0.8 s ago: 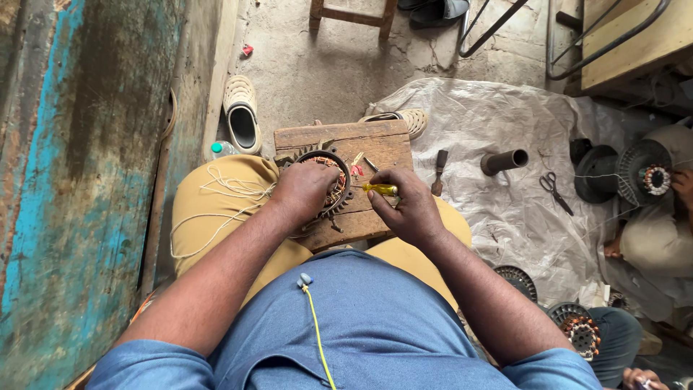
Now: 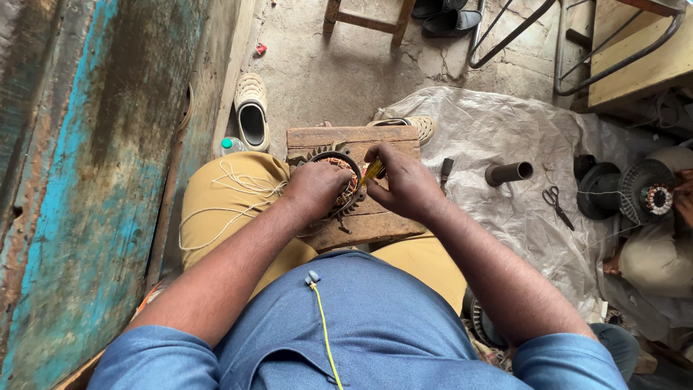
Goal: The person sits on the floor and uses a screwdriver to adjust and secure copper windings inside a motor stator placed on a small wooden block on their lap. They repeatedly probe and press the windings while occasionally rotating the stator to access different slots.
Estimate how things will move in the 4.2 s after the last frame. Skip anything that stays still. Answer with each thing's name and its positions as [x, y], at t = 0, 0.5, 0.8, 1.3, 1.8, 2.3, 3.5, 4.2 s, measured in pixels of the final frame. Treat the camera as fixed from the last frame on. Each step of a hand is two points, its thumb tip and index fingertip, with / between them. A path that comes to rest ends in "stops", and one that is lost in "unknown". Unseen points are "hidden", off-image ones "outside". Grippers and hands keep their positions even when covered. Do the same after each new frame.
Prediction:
yellow-handled screwdriver: [372, 171] [373, 159] [370, 154] [375, 155] [371, 155] [372, 156] [389, 161] [389, 174]
right hand: [368, 182]/[373, 159] [374, 169]/[373, 149] [366, 162]/[369, 144] [371, 160]/[374, 146] [368, 162]/[368, 149] [367, 159]/[369, 148] [390, 165]/[386, 148] [386, 188]/[385, 167]

